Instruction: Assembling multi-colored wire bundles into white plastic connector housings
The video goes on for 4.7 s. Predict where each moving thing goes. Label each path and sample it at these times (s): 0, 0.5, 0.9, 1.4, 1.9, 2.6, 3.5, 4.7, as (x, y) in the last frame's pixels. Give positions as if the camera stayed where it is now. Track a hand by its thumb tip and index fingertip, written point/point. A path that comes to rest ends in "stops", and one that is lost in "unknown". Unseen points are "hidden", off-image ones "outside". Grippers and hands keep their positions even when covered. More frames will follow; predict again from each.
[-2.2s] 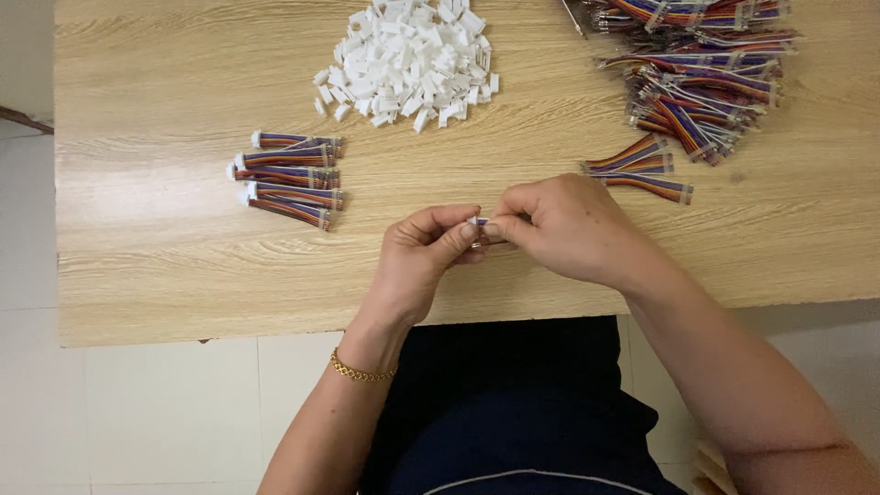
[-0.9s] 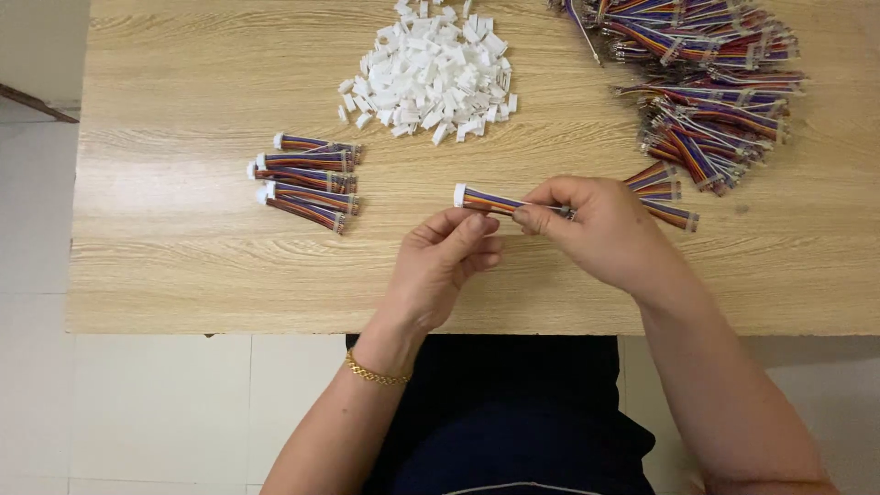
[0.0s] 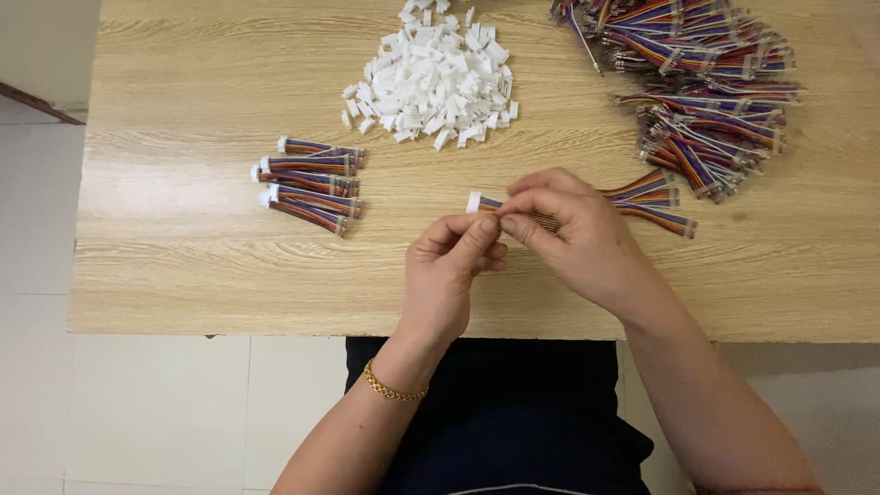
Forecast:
multi-colored wire bundle with white connector: (500, 208) (509, 216) (509, 225) (503, 231) (503, 232) (502, 231) (506, 233) (501, 226)
left hand: (490, 221)/(491, 223) (479, 225)/(481, 228) (471, 215)/(478, 207) (476, 225)/(486, 210) (480, 233)/(490, 214) (476, 231)/(486, 213) (478, 234)/(487, 216) (476, 227)/(480, 210)
right hand: (504, 221)/(502, 215) (506, 227)/(509, 233) (506, 235)/(506, 242) (505, 252)/(513, 264) (509, 242)/(521, 256) (505, 240)/(519, 258) (508, 242)/(518, 254) (502, 236)/(516, 249)

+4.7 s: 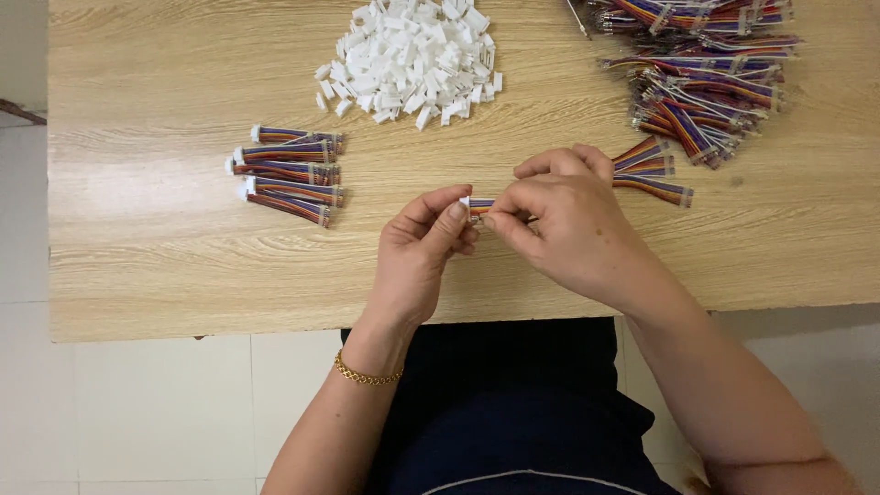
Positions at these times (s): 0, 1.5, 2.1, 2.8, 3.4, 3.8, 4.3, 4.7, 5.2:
multi-colored wire bundle with white connector: (487, 208) (460, 209) (457, 196) (274, 158) stops
multi-colored wire bundle: (652, 187) (652, 187) (652, 187) (646, 193) (617, 195) (574, 213) (536, 209) (531, 215) (535, 228)
left hand: (461, 210)/(465, 191) (437, 223)/(443, 199) (438, 205)/(443, 185) (206, 167)/(211, 153) (492, 211)/(500, 181) (551, 222)/(561, 211) (524, 228)/(528, 228) (513, 227)/(519, 237) (492, 239)/(496, 248)
right hand: (489, 217)/(504, 230) (472, 232)/(480, 241) (466, 210)/(475, 223) (674, 207)/(697, 184) (653, 217)/(666, 193) (588, 206)/(595, 177) (551, 215)/(556, 160) (552, 219)/(552, 161) (575, 216)/(574, 166)

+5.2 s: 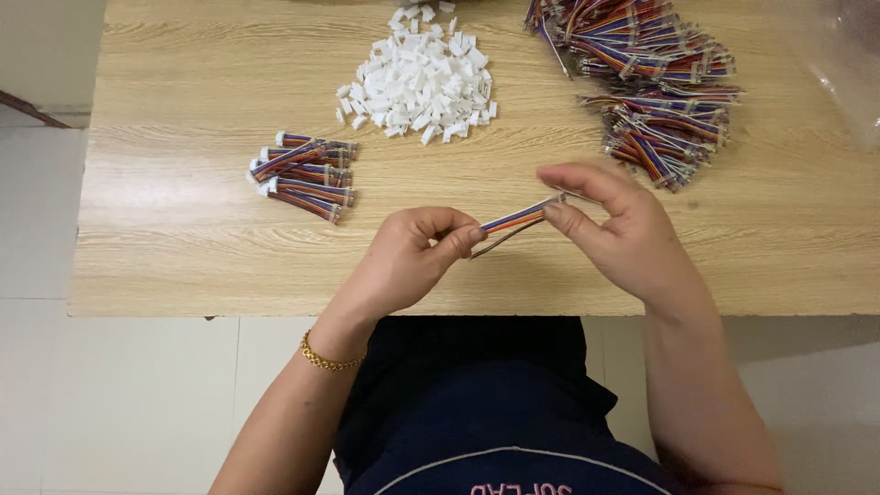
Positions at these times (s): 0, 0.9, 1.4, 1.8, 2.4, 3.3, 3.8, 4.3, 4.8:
multi-colored wire bundle: (513, 223) (495, 243) (504, 225) (509, 219) (490, 220) (484, 236) (480, 228) (476, 229) (472, 228)
white plastic connector housing: hidden hidden hidden hidden (467, 229) (447, 225) stops
left hand: (477, 231)/(481, 240) (481, 240)/(480, 243) (435, 146)/(419, 132) (430, 140)/(423, 132) (467, 233)/(469, 220) (439, 225)/(450, 204) (444, 220)/(455, 204) (443, 222)/(453, 209) (441, 224)/(451, 210)
right hand: (545, 213)/(544, 173) (489, 240)/(494, 245) (497, 225)/(493, 228) (504, 221)/(501, 225) (482, 218)/(479, 223) (479, 236)/(481, 244) (481, 229)/(481, 238) stops

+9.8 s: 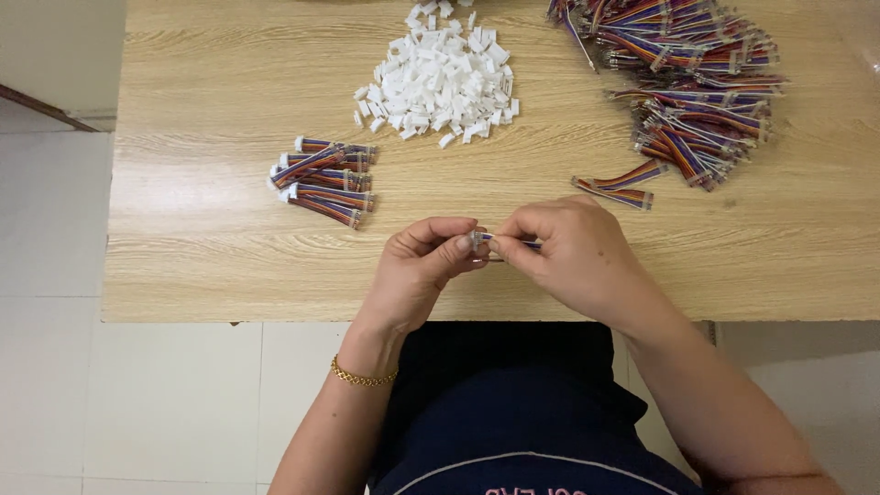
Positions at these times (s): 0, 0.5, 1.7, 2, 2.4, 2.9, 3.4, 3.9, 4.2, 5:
multi-colored wire bundle: (503, 239) (505, 241) (498, 240) (498, 239) (498, 240) (499, 238) (498, 239) (491, 237) (501, 216) (500, 211)
white plastic connector housing: (473, 238) (477, 240) (478, 235) (478, 236) (478, 237) (481, 233) (483, 236) (476, 234) (471, 210) (465, 200)
left hand: (468, 241)/(471, 225) (474, 243)/(476, 225) (475, 239)/(480, 227) (478, 242)/(482, 227) (480, 242)/(483, 229) (481, 238)/(482, 225) (484, 240)/(486, 229) (477, 237)/(478, 229) (448, 210)/(459, 205) (465, 223)/(471, 224)
right hand: (498, 245)/(504, 248) (503, 244)/(509, 250) (504, 243)/(508, 247) (505, 240)/(510, 244) (506, 244)/(508, 245) (504, 241)/(509, 245) (503, 241)/(509, 247) (494, 237)/(496, 243) (511, 222)/(506, 229) (502, 221)/(495, 215)

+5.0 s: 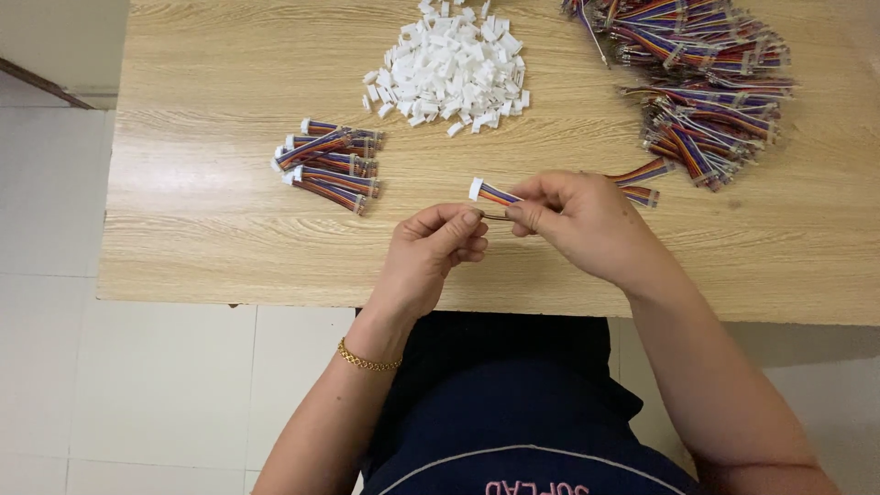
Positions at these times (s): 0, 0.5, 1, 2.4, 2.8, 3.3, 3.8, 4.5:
multi-colored wire bundle: (510, 201) (502, 204) (504, 203) (505, 219) (504, 218) (497, 215) (487, 213) (329, 172)
white plastic connector housing: (476, 188) (476, 197) (479, 199) (477, 219) (476, 217) (477, 211) (467, 210) (286, 164)
left hand: (474, 212)/(479, 214) (486, 219)/(488, 214) (476, 218)/(483, 218) (470, 221)/(479, 211) (468, 220)/(476, 210) (474, 220)/(476, 209) (467, 217)/(467, 208) (267, 162)/(253, 144)
right hand: (512, 211)/(505, 205) (499, 218)/(495, 218) (503, 223)/(501, 221) (505, 234)/(512, 242) (503, 228)/(511, 237) (498, 223)/(501, 230) (488, 221)/(487, 223) (634, 208)/(651, 197)

